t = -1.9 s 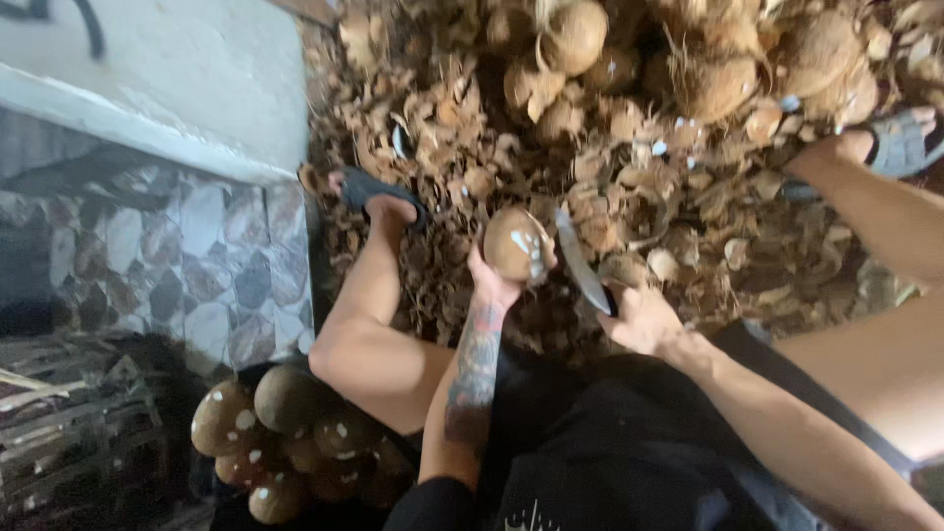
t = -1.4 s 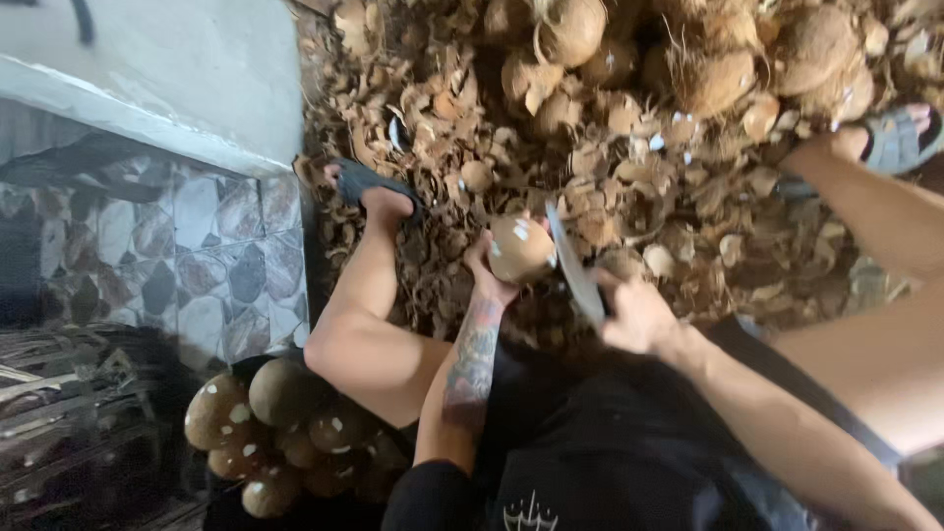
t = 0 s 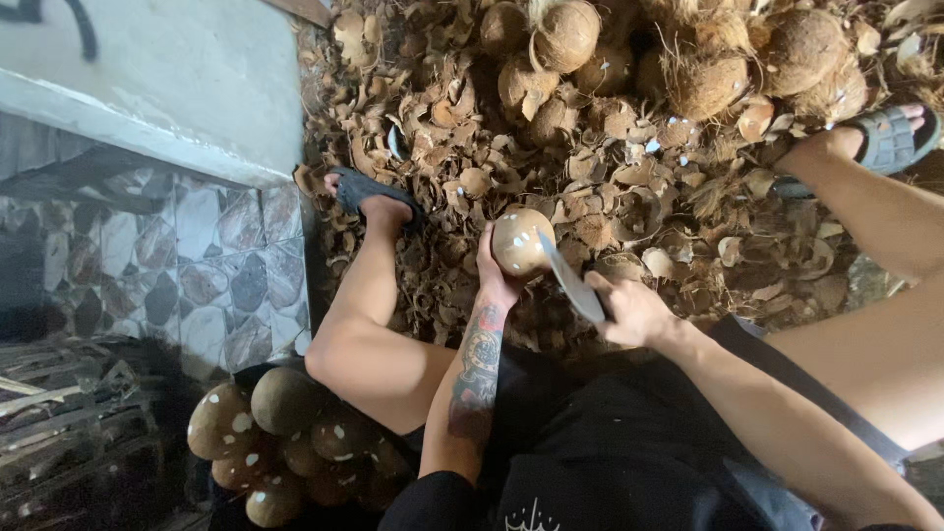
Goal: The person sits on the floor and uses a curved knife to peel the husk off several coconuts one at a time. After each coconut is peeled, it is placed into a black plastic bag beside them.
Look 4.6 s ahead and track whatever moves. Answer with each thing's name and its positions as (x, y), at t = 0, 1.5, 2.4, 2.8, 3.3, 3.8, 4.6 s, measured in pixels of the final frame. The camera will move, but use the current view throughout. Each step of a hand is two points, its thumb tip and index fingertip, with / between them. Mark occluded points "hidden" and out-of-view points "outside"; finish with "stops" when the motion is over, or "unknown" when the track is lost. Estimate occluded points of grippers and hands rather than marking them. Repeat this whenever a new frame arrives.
curved knife: (578, 291) (580, 284) (570, 295) (581, 270) (620, 210) (626, 218) (626, 218)
peeled coconut with white spots: (522, 242) (522, 251) (511, 262) (517, 271) (520, 270) (501, 260) (263, 445)
left hand: (489, 230)/(514, 238) (488, 236)/(508, 239) (479, 240)/(506, 244) (488, 246)/(512, 243) (496, 249)/(513, 250) (474, 235)/(493, 233) (200, 487)/(258, 422)
right hand: (593, 331)/(586, 301) (588, 326)/(590, 313) (594, 338)/(586, 311) (605, 310)/(601, 301) (618, 248)/(636, 206) (550, 232)/(565, 228) (306, 440)/(289, 387)

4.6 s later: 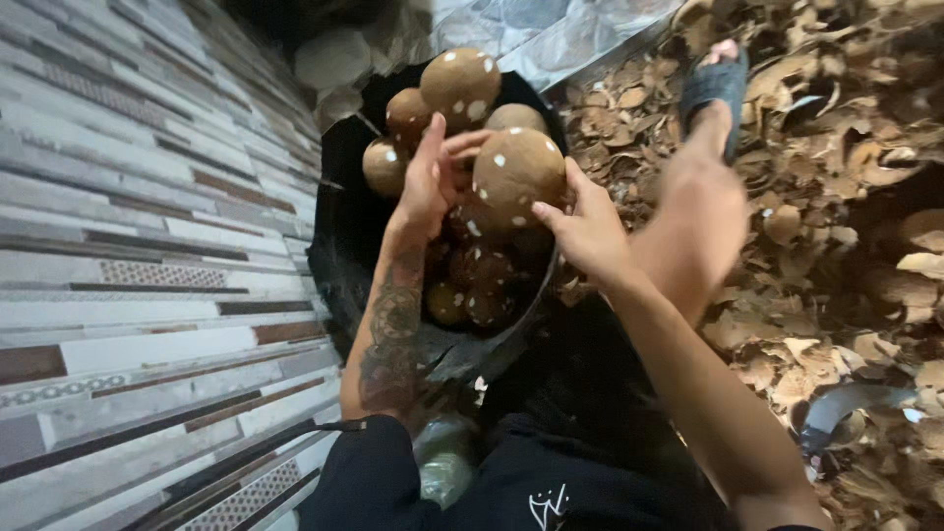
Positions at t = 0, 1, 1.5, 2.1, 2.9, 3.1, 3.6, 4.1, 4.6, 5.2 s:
peeled coconut with white spots: (519, 177) (527, 216) (526, 248) (522, 275) stops
hairy brown coconut: outside outside outside outside outside outside outside (751, 347) (742, 364) (760, 363)
tuft of coconut husk fibre: hidden hidden hidden hidden hidden hidden outside (826, 378) (809, 388) (824, 381)
left hand: (437, 123)/(498, 139) (467, 184)/(501, 185) (492, 215)/(503, 228) (591, 165)/(592, 163) outside outside outside (753, 301)/(755, 324) (756, 379)/(767, 344) (782, 391)/(799, 345)
right hand: (525, 211)/(558, 159) (558, 234)/(562, 206) (553, 248)/(550, 236) (862, 285)/(867, 262) outside outside outside/(938, 493) (805, 382)/(812, 378) (784, 391)/(792, 388) (812, 399)/(809, 402)

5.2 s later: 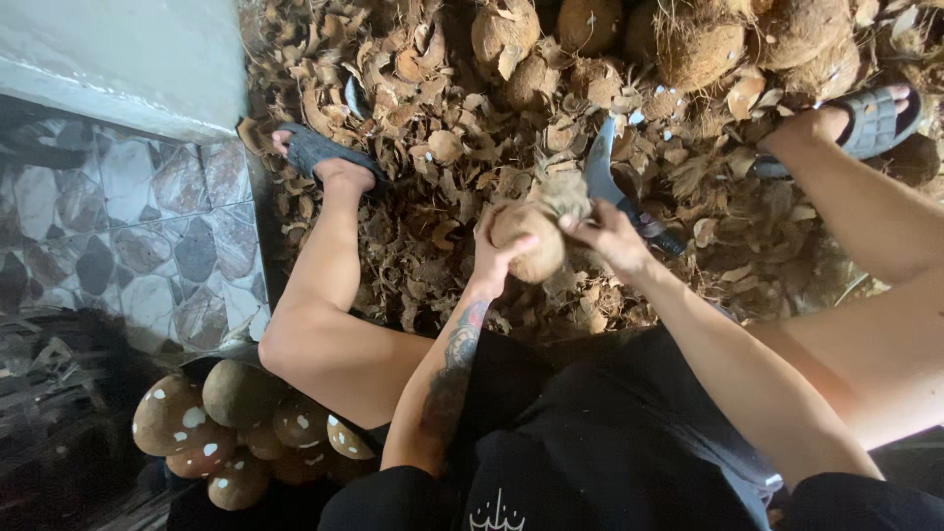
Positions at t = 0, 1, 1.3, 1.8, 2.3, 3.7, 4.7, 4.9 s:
hairy brown coconut: (527, 243) (544, 263) (578, 262) (562, 268) (583, 273) (519, 241) (470, 208) (469, 216)
tuft of coconut husk fibre: (562, 198) (548, 216) (589, 195) (544, 207) (585, 179) (729, 62) hidden hidden
left hand: (547, 247)/(521, 207) (559, 280)/(546, 227) (586, 304)/(567, 236) (559, 278)/(540, 238) (568, 304)/(565, 235) (498, 231)/(525, 221) (447, 201)/(490, 190) (437, 207)/(482, 193)
right hand: (567, 221)/(583, 208) (555, 233)/(563, 231) (581, 201)/(588, 214) (558, 234)/(564, 227) (567, 213)/(574, 201) (704, 119)/(700, 135) (624, 224)/(632, 204) (626, 230)/(641, 210)

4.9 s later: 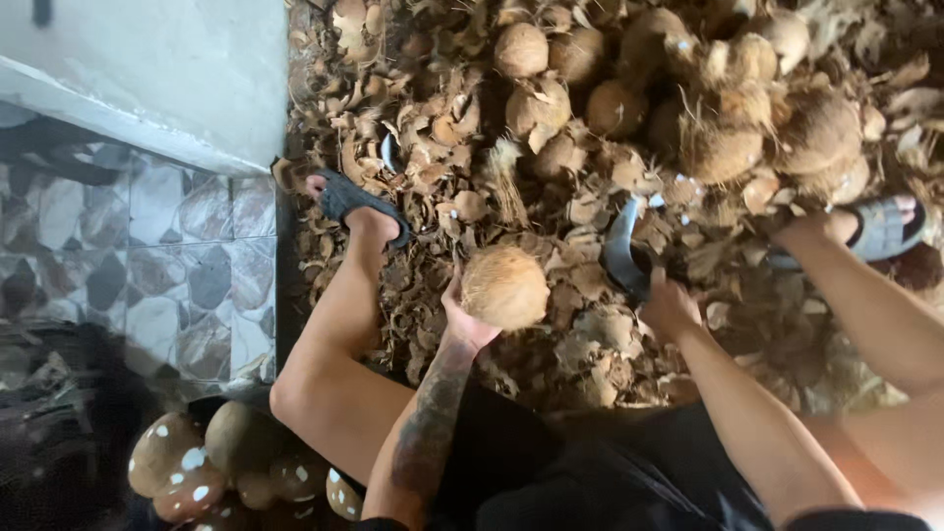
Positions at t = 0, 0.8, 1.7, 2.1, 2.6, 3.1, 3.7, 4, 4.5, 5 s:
curved knife: (625, 265) (654, 379) (585, 360) (564, 353) (584, 354) (623, 367) (630, 351) (593, 363) (578, 355) (601, 340)
hairy brown coconut: (504, 288) (498, 290) (516, 303) (519, 305) (511, 292) (511, 298) (512, 303) (509, 301) (512, 299) (521, 300)
left hand: (465, 267)/(509, 257) (464, 277)/(490, 271) (494, 286)/(510, 278) (499, 278)/(509, 274) (482, 277)/(492, 269) (477, 286)/(505, 277) (475, 285)/(506, 276) (463, 286)/(486, 271) (477, 280)/(501, 273) (487, 283)/(512, 273)
right hand: (640, 301)/(655, 282) (587, 423)/(579, 397) (581, 421)/(592, 433) (579, 418)/(597, 438) (580, 420)/(579, 418) (593, 422)/(596, 431) (595, 411)/(600, 422) (590, 408)/(606, 443) (584, 413)/(595, 435) (574, 407)/(584, 436)

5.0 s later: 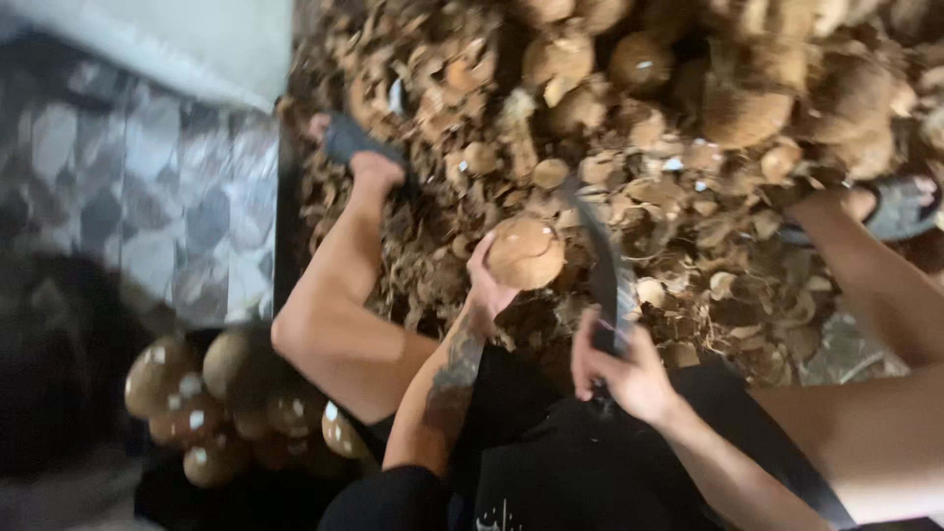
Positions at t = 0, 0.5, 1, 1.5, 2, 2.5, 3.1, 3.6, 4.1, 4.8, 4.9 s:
curved knife: (611, 283) (620, 298) (619, 317) (611, 322) (587, 298) (625, 324) (590, 300) (626, 282) (587, 304) (604, 324) (687, 386)
right hand: (574, 353)/(582, 381) (618, 350)/(620, 366) (618, 356)/(624, 376) (603, 354)/(609, 377) (604, 352)/(612, 374) (601, 360)/(609, 344) (599, 355)/(609, 372) (614, 347)/(619, 340) (590, 361)/(603, 392) (594, 419)/(601, 421) (660, 390)/(626, 421)

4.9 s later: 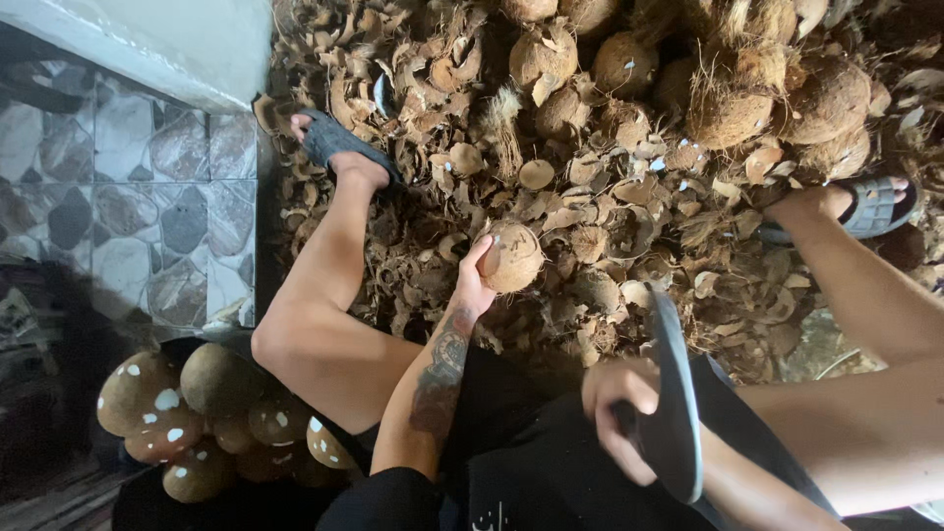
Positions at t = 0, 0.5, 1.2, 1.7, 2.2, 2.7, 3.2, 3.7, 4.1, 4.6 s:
curved knife: (673, 398) (605, 315) (562, 306) (653, 254) (561, 304) (584, 320) (661, 385) (653, 382) (594, 313) (580, 298)
hairy brown coconut: (509, 258) (499, 254) (507, 259) (510, 262) (501, 264) (499, 264) (498, 267) (491, 266) stops
left hand: (490, 244)/(509, 236) (464, 235)/(492, 232) (481, 241)/(503, 237) (468, 244)/(498, 237) (468, 238)/(486, 236) (468, 242)/(487, 241) (471, 242)/(494, 239) (458, 245)/(485, 238) (449, 244)/(474, 238) (451, 248)/(475, 238)
right hand: (647, 404)/(613, 433) (592, 370)/(600, 398) (573, 381)/(581, 388) (608, 338)/(614, 326) (574, 367)/(583, 375) (567, 362)/(579, 371) (590, 378)/(600, 385) (579, 383)/(581, 384) (583, 368)/(596, 391) (581, 372)/(598, 396)

